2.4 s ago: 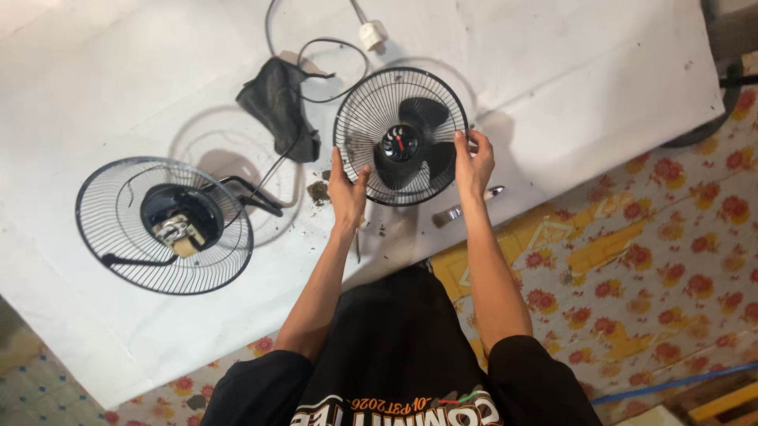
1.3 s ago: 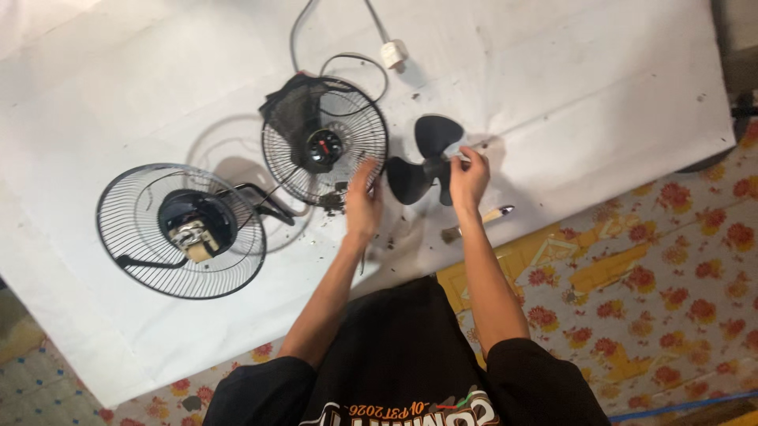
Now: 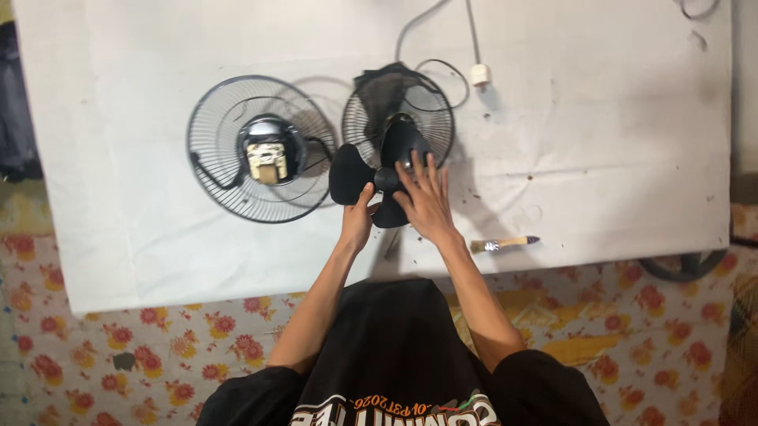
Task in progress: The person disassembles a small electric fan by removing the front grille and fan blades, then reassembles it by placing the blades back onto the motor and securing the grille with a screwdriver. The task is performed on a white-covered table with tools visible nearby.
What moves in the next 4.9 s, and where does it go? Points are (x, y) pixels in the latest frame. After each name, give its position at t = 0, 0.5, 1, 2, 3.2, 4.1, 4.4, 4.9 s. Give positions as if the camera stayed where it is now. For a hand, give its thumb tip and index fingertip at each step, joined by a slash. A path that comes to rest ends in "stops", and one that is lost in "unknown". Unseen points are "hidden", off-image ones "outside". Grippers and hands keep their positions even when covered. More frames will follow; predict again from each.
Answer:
black three-blade fan propeller: (385, 179) (289, 173) (263, 154) (268, 146) (273, 149) stops
left hand: (368, 186)/(373, 178) (275, 178)/(287, 175) (259, 155)/(265, 162) (264, 152)/(269, 149) (267, 151)/(261, 146) (271, 150)/(265, 139) stops
right hand: (397, 195)/(405, 162) (320, 173)/(319, 165) (286, 170)/(285, 153) (290, 165)/(291, 150) (287, 144)/(323, 122) (290, 144)/(332, 109) (291, 145)/(327, 127) (289, 144)/(315, 101)

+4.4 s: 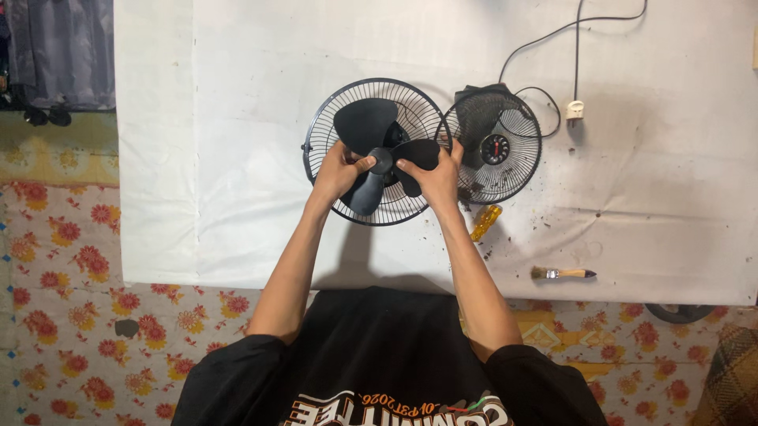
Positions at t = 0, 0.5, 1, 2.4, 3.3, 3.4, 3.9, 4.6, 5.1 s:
left hand: (371, 161)/(361, 149) (373, 164)/(362, 146) (373, 163)/(362, 147) (319, 173)/(313, 161) (372, 161)/(359, 148) (371, 159)/(358, 147) (334, 176)/(322, 162) (334, 179)/(323, 165) (382, 204)/(384, 191)
right hand: (397, 163)/(428, 151) (397, 162)/(431, 126) (396, 161)/(430, 133) (430, 178)/(429, 190) (402, 158)/(407, 146) (403, 158)/(408, 147) (422, 174)/(424, 170) (437, 167)/(433, 181) (471, 186)/(463, 184)

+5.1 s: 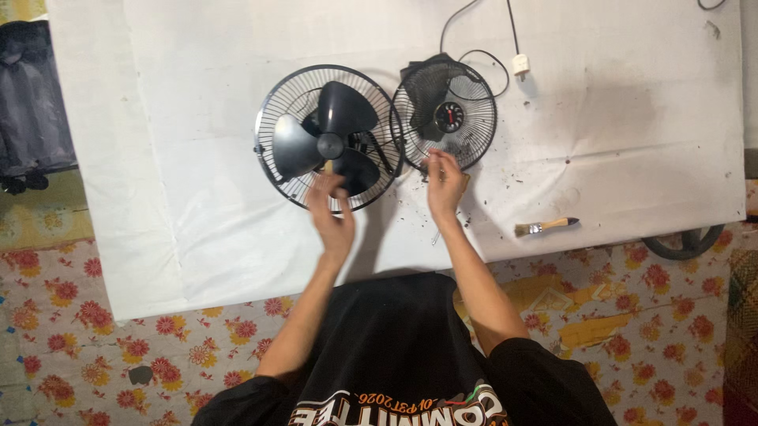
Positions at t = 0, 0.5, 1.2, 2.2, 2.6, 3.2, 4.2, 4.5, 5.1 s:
round black wire front grille: (445, 117) (456, 122) (458, 129) (494, 111) (470, 123) (444, 137) (335, 151) (335, 146) (335, 143)
left hand: (342, 189)/(341, 176) (431, 158)/(410, 143) (418, 130)/(384, 133) (411, 143)/(415, 133) (391, 154)/(395, 144) (366, 176)/(372, 164) (285, 174)/(264, 162) (293, 177)/(271, 166) (296, 175)/(274, 169)
right hand: (432, 157)/(426, 157) (482, 159)/(483, 157) (497, 150)/(488, 156) (534, 166)/(506, 165) (541, 152)/(553, 135) (515, 181)/(521, 166) (419, 124)/(408, 121) (393, 126)/(412, 113) (390, 125)/(412, 111)

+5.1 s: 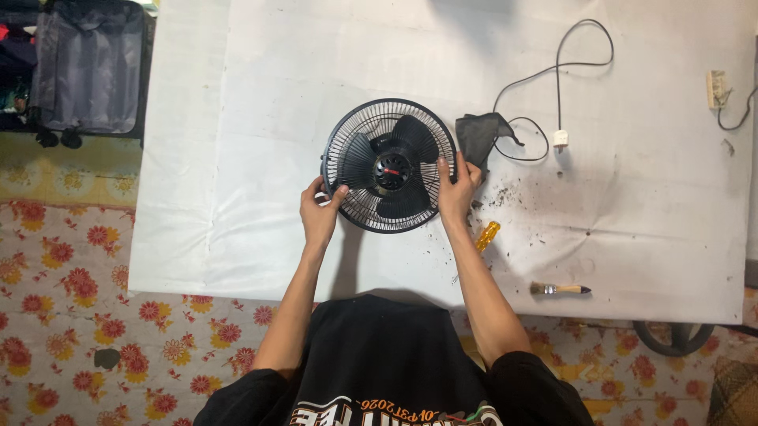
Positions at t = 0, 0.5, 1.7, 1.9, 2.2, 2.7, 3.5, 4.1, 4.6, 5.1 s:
left hand: (346, 188)/(323, 178) (348, 185)/(323, 175) (350, 187)/(326, 176) (349, 188)/(327, 176) (346, 189)/(325, 179) (329, 196)/(328, 188) (328, 197)/(330, 193) (393, 242)/(393, 241) (437, 237)/(437, 233) (440, 238)/(443, 234)
right hand: (439, 163)/(457, 156) (439, 172)/(456, 162) (439, 169)/(455, 160) (439, 168)/(456, 159) (442, 169)/(457, 159) (457, 203)/(454, 196) (448, 208)/(443, 204) (459, 247)/(465, 248) (473, 229)/(477, 228) (470, 222)/(473, 222)

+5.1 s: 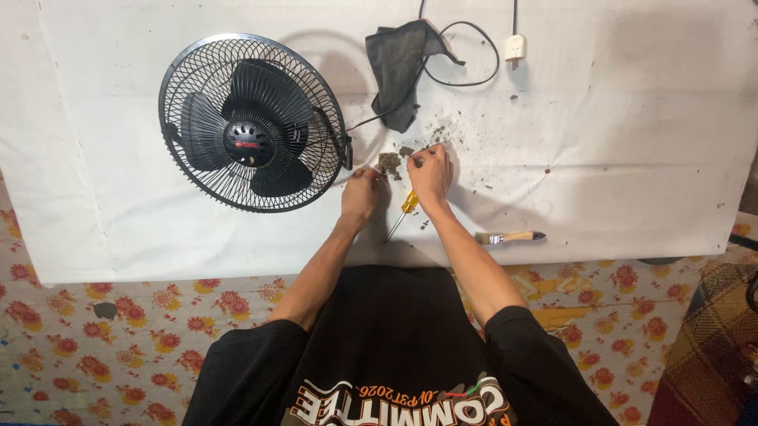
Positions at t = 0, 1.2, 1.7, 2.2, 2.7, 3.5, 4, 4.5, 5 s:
yellow-handled screwdriver: (409, 205) (409, 205) (409, 205) (409, 205) (409, 205) (409, 205) (409, 205) (409, 205) (412, 189)
tiny metal screw: hidden (381, 165) (319, 180) (318, 184) (320, 181) (313, 183) (317, 181) hidden hidden
left hand: (374, 183)/(378, 178) (355, 186)/(358, 182) (325, 191)/(329, 191) (326, 186)/(324, 181) (315, 198)/(322, 188) (309, 188)/(322, 184) (309, 188)/(323, 184) stops
right hand: (410, 160)/(415, 159) (381, 169)/(382, 162) (321, 189)/(322, 179) (318, 188)/(323, 181) (320, 184)/(324, 181) (318, 186)/(319, 178) (323, 185)/(325, 173) (336, 178)/(343, 169) (416, 174)/(438, 172)

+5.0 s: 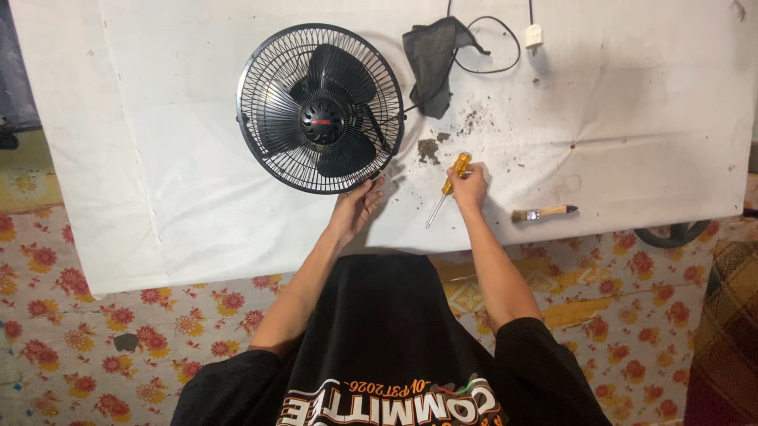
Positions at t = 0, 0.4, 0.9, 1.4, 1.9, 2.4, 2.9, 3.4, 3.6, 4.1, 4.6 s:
yellow-handled screwdriver: (450, 183) (440, 173) (382, 197) (368, 207) (365, 207) (342, 207) (334, 213) (322, 208) (325, 206) (336, 201) (301, 216)
left hand: (369, 182)/(378, 176) (374, 177)/(380, 171) (377, 174)/(380, 171) (378, 174)/(378, 168) stops
right hand: (449, 171)/(467, 169) (454, 176)/(481, 151) (418, 202)/(440, 182) (411, 211)/(427, 195) (409, 212)/(421, 196) (393, 204)/(405, 186) (390, 216)/(398, 196) (387, 211)/(391, 192) (382, 207)/(399, 187) (396, 193)/(415, 167) (378, 213)/(377, 194)

